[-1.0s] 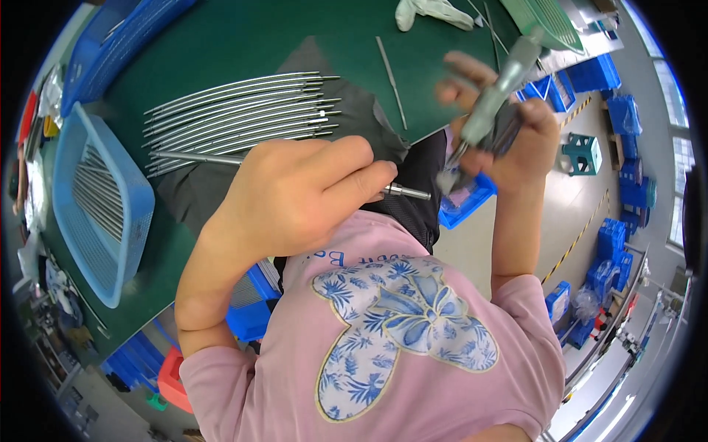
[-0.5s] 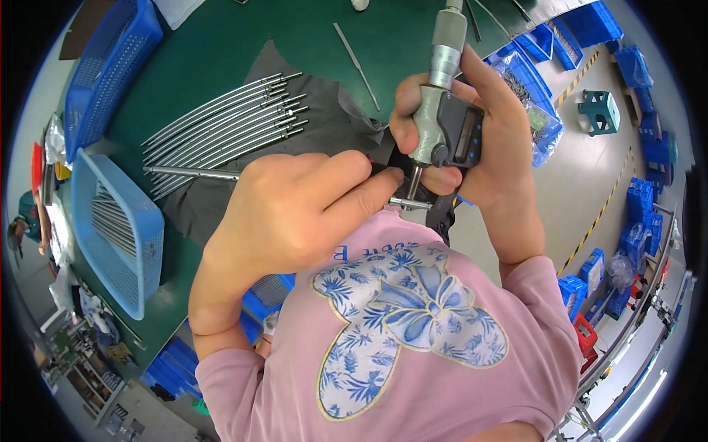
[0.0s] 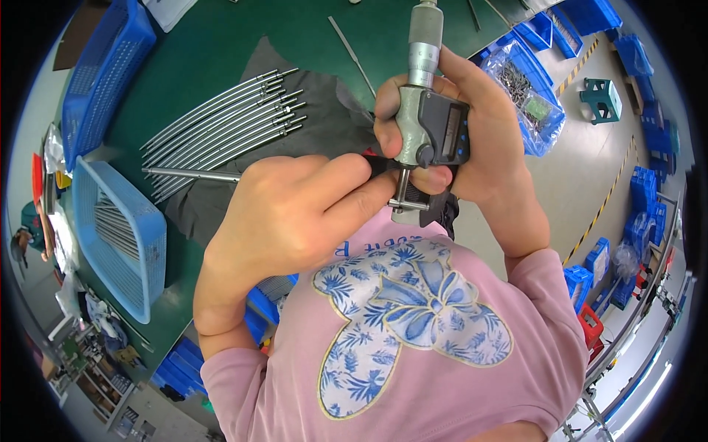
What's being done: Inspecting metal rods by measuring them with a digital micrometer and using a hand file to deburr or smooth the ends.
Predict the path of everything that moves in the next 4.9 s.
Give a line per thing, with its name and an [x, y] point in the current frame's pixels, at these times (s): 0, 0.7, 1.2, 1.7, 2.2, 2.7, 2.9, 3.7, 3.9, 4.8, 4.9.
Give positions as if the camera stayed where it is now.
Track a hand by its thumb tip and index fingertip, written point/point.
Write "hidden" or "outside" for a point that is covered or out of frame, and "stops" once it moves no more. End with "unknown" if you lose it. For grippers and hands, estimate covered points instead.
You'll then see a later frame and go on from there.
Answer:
digital micrometer: [426, 122] [424, 130] [409, 133] [413, 134] [413, 135] [419, 135] [417, 135] [412, 121] [394, 108] [430, 111] [428, 113]
stepped metal rod: [288, 186] [291, 187] [288, 191] [289, 194] [294, 195] [296, 194] [293, 196] [276, 186] [86, 205] [214, 158] [222, 160]
left hand: [344, 207]/[375, 182] [347, 206]/[380, 182] [332, 211]/[367, 187] [329, 212]/[369, 184] [335, 213]/[372, 188] [336, 211]/[371, 185] [336, 216]/[368, 188] [312, 209]/[334, 178] unknown
right hand: [446, 40]/[381, 107] [449, 36]/[370, 115] [435, 43]/[358, 123] [438, 52]/[367, 120] [441, 50]/[367, 122] [436, 68]/[380, 117] [435, 67]/[374, 113] [455, 38]/[361, 102] [373, 132]/[358, 113] [483, 39]/[390, 86] [483, 37]/[387, 78]

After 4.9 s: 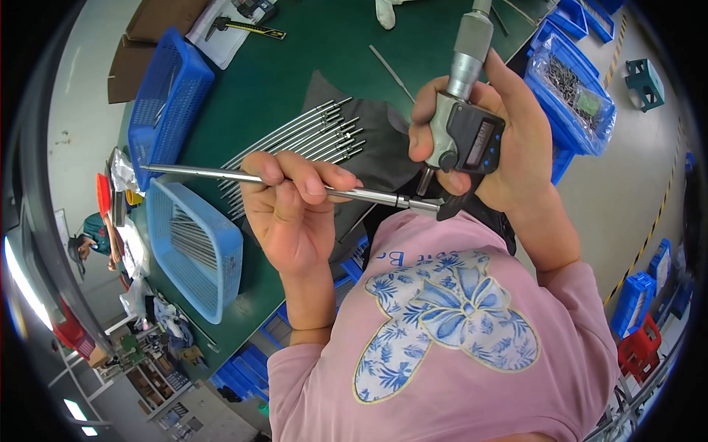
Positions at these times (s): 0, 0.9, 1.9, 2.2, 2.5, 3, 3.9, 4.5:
digital micrometer: [460, 130] [453, 131] [441, 136] [443, 137] [451, 138] stops
stepped metal rod: [293, 183] [298, 183] [303, 187] [300, 188] [304, 188] [303, 190] [310, 191] [311, 192]
left hand: [275, 188]/[269, 172] [291, 184]/[284, 172] [285, 187]/[275, 172] [282, 188]/[273, 170] [287, 190]/[278, 171] [282, 193]/[270, 172] [287, 192]/[277, 173] [288, 195]/[276, 173]
right hand: [496, 49]/[421, 104] [489, 46]/[408, 107] [473, 48]/[399, 121] [471, 49]/[399, 120] [483, 51]/[404, 109] [473, 51]/[404, 125] [483, 51]/[400, 117] [480, 59]/[403, 110]

